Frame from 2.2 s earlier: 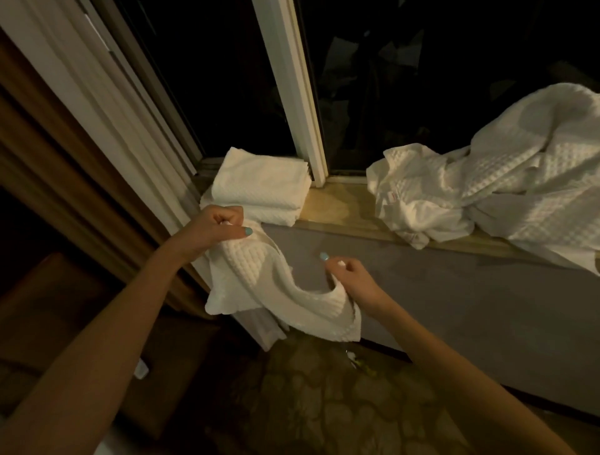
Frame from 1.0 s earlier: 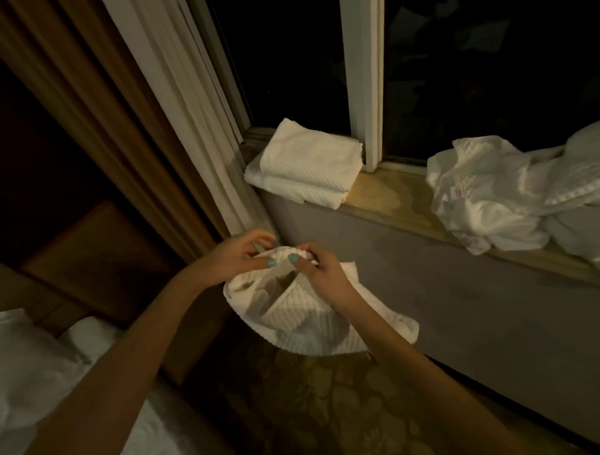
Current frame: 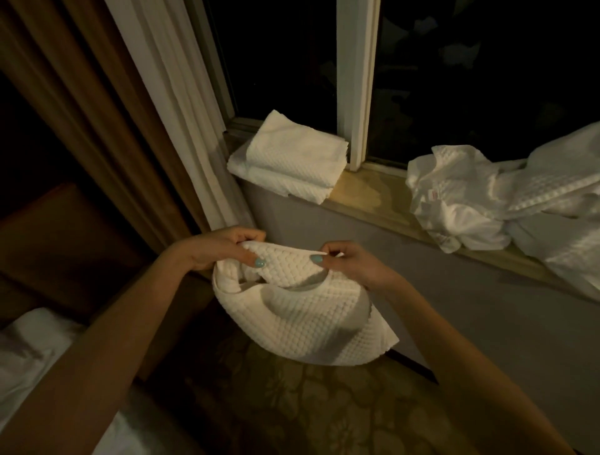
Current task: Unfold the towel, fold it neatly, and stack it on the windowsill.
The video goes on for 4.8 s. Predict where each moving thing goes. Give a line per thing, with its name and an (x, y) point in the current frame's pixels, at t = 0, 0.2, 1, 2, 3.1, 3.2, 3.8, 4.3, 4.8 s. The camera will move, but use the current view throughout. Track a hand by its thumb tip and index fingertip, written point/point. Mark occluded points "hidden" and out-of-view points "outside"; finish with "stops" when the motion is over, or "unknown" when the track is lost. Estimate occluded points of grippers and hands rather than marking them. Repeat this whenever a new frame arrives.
white waffle towel: (300, 308) (289, 319) (314, 313) (332, 313) (349, 304) (352, 305) (331, 311) (320, 317) (312, 323)
left hand: (266, 270)/(253, 255) (280, 277)/(286, 264) (304, 281)/(321, 265) (323, 275)/(329, 254) (317, 249)/(320, 252) (330, 248)/(325, 248) (318, 251)/(304, 244) (304, 261)/(305, 248) (293, 265)/(296, 249)
right hand: (311, 258)/(320, 268) (298, 260)/(309, 270) (338, 234)/(331, 250) (346, 263)/(345, 240) (367, 234)/(375, 250) (374, 237)/(380, 252) (350, 239)/(352, 238) (329, 249)/(326, 247) (332, 252)/(330, 258)

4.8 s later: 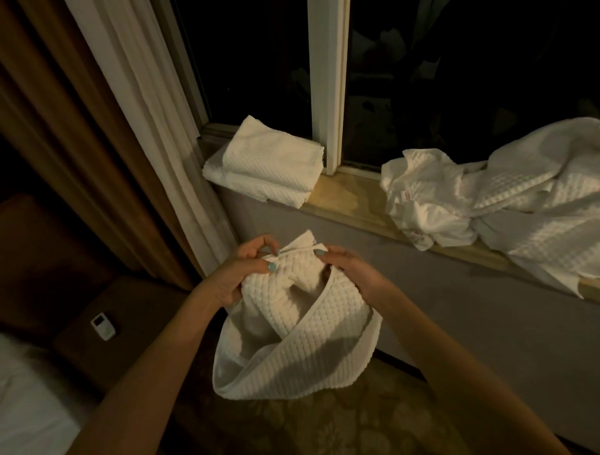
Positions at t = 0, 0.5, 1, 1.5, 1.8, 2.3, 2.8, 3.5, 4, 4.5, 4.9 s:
white waffle towel: (298, 326) (335, 312) (331, 328) (342, 317) (341, 325) (344, 331) (369, 315) (337, 318) (297, 266) (287, 280) (292, 255)
left hand: (277, 269)/(279, 254) (299, 240)/(309, 243) (309, 240)/(319, 244) (309, 240)/(315, 246) (311, 243)/(310, 244) (362, 261)/(362, 263) (358, 257)/(350, 258) (336, 239)/(324, 237) (278, 209)/(265, 205) (273, 201)/(258, 199) (256, 188)/(243, 197)
right hand: (314, 255)/(312, 260) (319, 244)/(322, 257) (326, 236)/(322, 243) (324, 243)/(326, 251) (343, 229)/(339, 240) (391, 205)/(380, 219) (367, 255)/(368, 262) (349, 260)/(354, 244) (352, 291)/(353, 276) (325, 287)/(325, 278) (353, 259)/(356, 255)

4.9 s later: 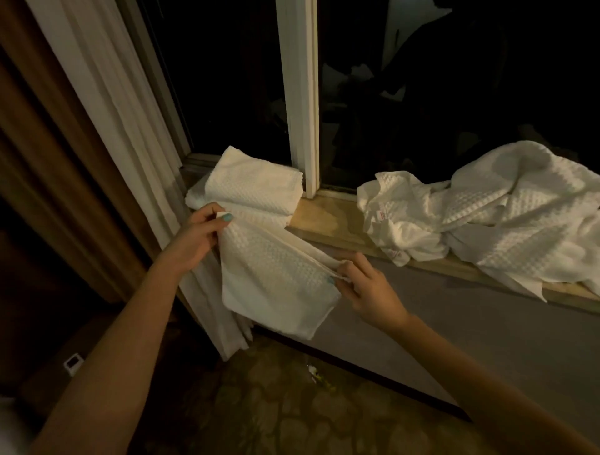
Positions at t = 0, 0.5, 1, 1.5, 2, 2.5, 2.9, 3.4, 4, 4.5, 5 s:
white waffle towel: (274, 277) (277, 282) (266, 267) (265, 268) (287, 177) (284, 300) (260, 182) (242, 139) (223, 153) (243, 174) (256, 193)
left hand: (237, 214)/(224, 223) (233, 205)/(232, 207) (220, 202)/(219, 203) (219, 199)/(216, 201) (213, 165)/(208, 172) (222, 181)/(214, 181) (182, 124)/(192, 122) (170, 4)/(176, 9) (171, 114)/(177, 118) (200, 125)/(203, 132) (224, 148)/(220, 157)
right hand: (333, 277)/(335, 273) (333, 274)/(330, 256) (324, 270)/(320, 258) (320, 277)/(320, 269) (353, 162)/(350, 162) (337, 194)/(350, 185) (314, 131)/(310, 129) (275, 15)/(276, 23) (254, 131)/(262, 131) (275, 139)/(278, 145) (275, 159)/(285, 168)

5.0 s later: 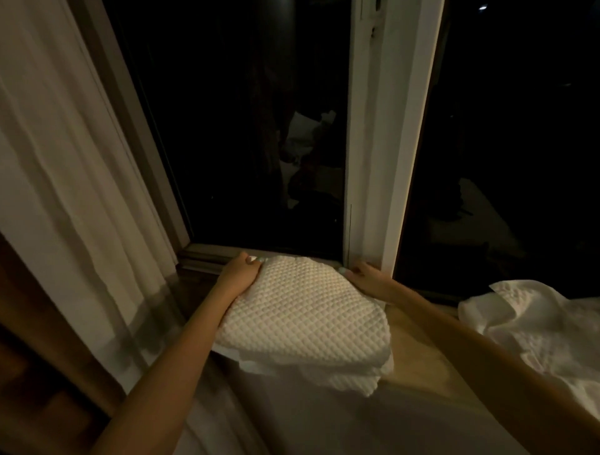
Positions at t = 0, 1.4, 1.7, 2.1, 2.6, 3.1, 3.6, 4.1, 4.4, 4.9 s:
left hand: (259, 259)/(252, 270) (576, 332)/(567, 313) outside outside outside unknown
right hand: (338, 270)/(347, 278) outside outside outside outside unknown

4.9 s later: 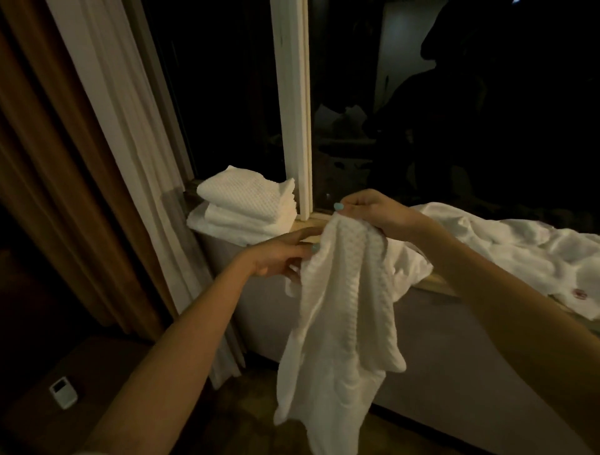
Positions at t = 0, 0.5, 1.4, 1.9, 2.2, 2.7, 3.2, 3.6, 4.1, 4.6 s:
white waffle towel: (342, 324) (370, 305) (313, 332) (336, 345) (325, 329) (296, 335) (311, 330) (313, 313) (298, 321) (328, 328)
left hand: (320, 248)/(328, 235) (342, 238)/(348, 232) (277, 239)/(273, 250) (300, 278)/(306, 268) (317, 266)/(322, 253) (289, 264)/(294, 257) (303, 271)/(289, 280) (315, 258)/(315, 257) (304, 270)/(302, 269) (276, 278)/(266, 276)
right hand: (335, 208)/(340, 225) (352, 223)/(371, 235) (355, 249)/(362, 258) (340, 290)/(343, 297) (353, 282)/(349, 288) (323, 267)/(328, 275) (312, 260)/(316, 266) (339, 265)/(337, 263) (334, 258)/(341, 266) (350, 248)/(357, 252)

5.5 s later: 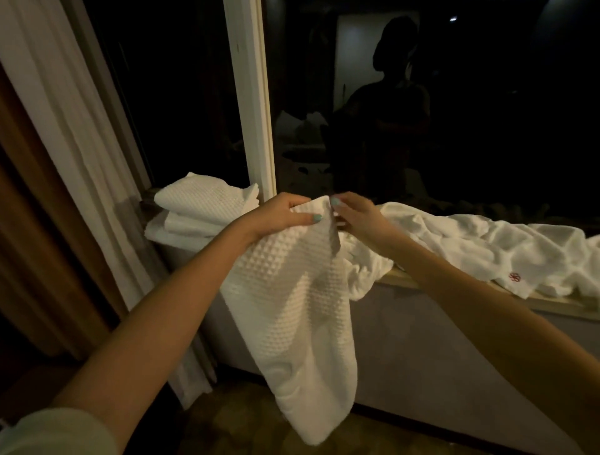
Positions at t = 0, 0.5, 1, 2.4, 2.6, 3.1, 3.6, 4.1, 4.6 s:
white waffle towel: (300, 305) (283, 285) (265, 250) (261, 322) (276, 337) (308, 332) (328, 300) (337, 305) (342, 289)
left hand: (322, 218)/(320, 219) (283, 164)/(285, 166) (273, 138)/(277, 142) (192, 263)/(195, 267) (189, 314)/(191, 317) (269, 369)/(268, 359) (315, 332)/(313, 324) (331, 333)/(329, 317) (334, 305)/(325, 292)
right hand: (330, 204)/(324, 207) (325, 259)/(328, 255) (310, 278)/(309, 283) (312, 296)/(319, 300) (309, 296)/(322, 305) (316, 275)/(319, 271) (329, 246)/(335, 245) (349, 245)/(350, 243) (367, 236)/(362, 232)

